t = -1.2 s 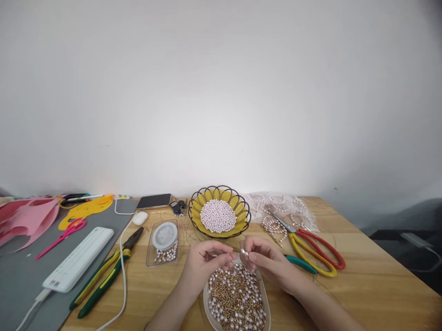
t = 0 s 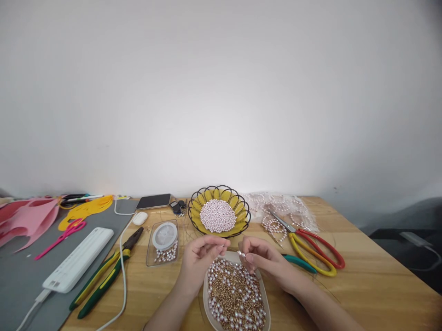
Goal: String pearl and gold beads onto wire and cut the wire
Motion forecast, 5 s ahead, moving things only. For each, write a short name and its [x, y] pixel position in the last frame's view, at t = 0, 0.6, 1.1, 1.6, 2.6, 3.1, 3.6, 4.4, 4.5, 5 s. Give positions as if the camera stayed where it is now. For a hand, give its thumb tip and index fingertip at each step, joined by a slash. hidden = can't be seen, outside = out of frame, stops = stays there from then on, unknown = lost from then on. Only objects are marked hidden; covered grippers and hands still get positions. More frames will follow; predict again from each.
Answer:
wire strung with pearl and gold beads: [242, 254] [242, 254] [242, 253] [242, 253] [241, 254] [241, 254] [241, 254] [239, 254] [239, 255] [246, 243]
left hand: [225, 245]/[224, 244] [225, 245]/[226, 244] [225, 246]/[227, 245] [226, 249]/[231, 248] [223, 248]/[226, 246] [225, 247]/[229, 251] [224, 247]/[227, 249] [227, 249]/[226, 242] [229, 253]/[223, 234] [238, 265]/[238, 277]
right hand: [243, 256]/[247, 262] [243, 256]/[248, 262] [243, 254]/[248, 260] [243, 255]/[248, 260] [242, 255]/[249, 262] [241, 255]/[249, 261] [241, 254]/[249, 261] [241, 256]/[248, 262] [241, 256]/[247, 261] [249, 248]/[250, 255]

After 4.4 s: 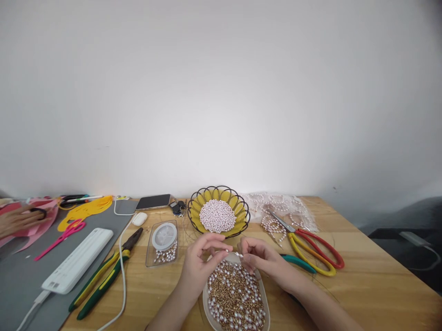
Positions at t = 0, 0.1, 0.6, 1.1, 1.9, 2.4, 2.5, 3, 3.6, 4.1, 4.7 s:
wire strung with pearl and gold beads: [239, 255] [238, 255] [245, 243] [241, 246] [243, 249] [241, 256] stops
left hand: [227, 250]/[225, 242] [229, 253]/[222, 234] [237, 266]/[238, 277] [242, 285]/[245, 295] [229, 255]/[227, 249] [224, 250]/[220, 240] stops
right hand: [240, 256]/[247, 262] [240, 256]/[246, 262] [248, 248]/[249, 255] [244, 250]/[247, 256] [245, 250]/[249, 257] [245, 259]/[249, 265] stops

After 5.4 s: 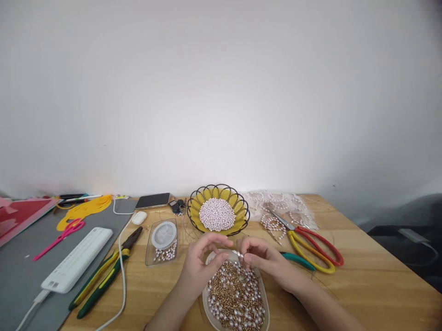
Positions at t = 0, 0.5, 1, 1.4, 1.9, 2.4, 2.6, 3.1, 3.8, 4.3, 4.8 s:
wire strung with pearl and gold beads: [239, 254] [242, 245] [241, 245] stops
left hand: [228, 252]/[228, 242] [239, 279]/[244, 279] [234, 281]/[241, 283] [242, 292]/[245, 289] [241, 294]/[239, 281] [239, 277]/[241, 277] [239, 278]/[243, 279] [233, 262]/[236, 265] [237, 276]/[242, 280] [249, 299]/[251, 299] [246, 297]/[250, 292]
right hand: [242, 257]/[244, 261] [245, 248]/[247, 254] stops

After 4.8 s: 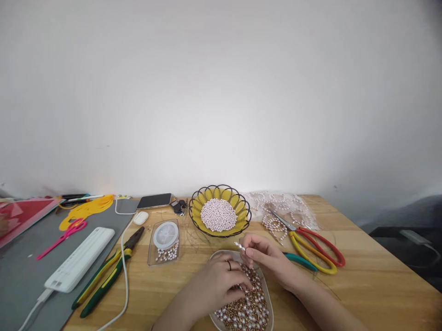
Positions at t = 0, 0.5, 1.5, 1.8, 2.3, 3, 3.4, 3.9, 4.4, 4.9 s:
left hand: [249, 297]/[252, 292] [240, 287]/[247, 286] [225, 241]/[218, 232] [225, 243]/[218, 235] [228, 247]/[221, 236] [228, 250]/[223, 237] [227, 249]/[222, 236] [226, 250]/[225, 240] [226, 248]/[228, 244] [229, 250]/[230, 246]

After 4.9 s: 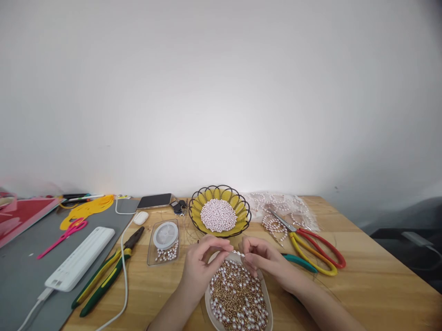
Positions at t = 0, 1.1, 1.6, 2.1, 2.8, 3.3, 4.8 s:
wire strung with pearl and gold beads: [239, 254] [243, 240] [245, 237] [244, 238] [242, 238] [244, 236] [242, 240]
left hand: [228, 251]/[230, 247] [229, 252]/[221, 266] [239, 292]/[250, 283] [245, 299]/[250, 292] [170, 210]/[175, 199] [159, 206]/[158, 193] [244, 267]/[242, 268]
right hand: [243, 256]/[249, 262] [249, 245]/[251, 252] [251, 242]/[254, 250] [250, 242]/[253, 251] [249, 243]/[250, 251] [251, 242]/[252, 249] [249, 246]/[250, 252]

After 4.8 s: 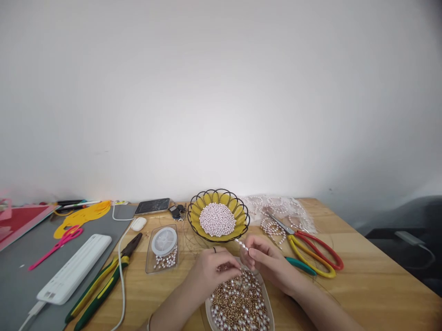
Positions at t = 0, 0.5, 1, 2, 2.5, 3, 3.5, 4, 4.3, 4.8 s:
wire strung with pearl and gold beads: [242, 245] [241, 250] [238, 255] [239, 252] [243, 250] [247, 240] [245, 243] [244, 244] [245, 243] [246, 247]
left hand: [244, 272]/[242, 273] [233, 250]/[230, 249] [234, 252]/[229, 251] [229, 248]/[226, 245] [227, 247]/[228, 247] [255, 314]/[255, 301] [248, 302]/[249, 301] [248, 300]/[246, 303] [245, 295]/[247, 298] [248, 278]/[241, 281]
right hand: [248, 250]/[250, 256] [247, 253]/[250, 259] [245, 259]/[246, 265] [246, 257]/[248, 262] [248, 253]/[251, 260] [254, 245]/[256, 253] [251, 248]/[254, 255] [249, 249]/[253, 255] [251, 249]/[253, 256] [252, 251]/[255, 258]

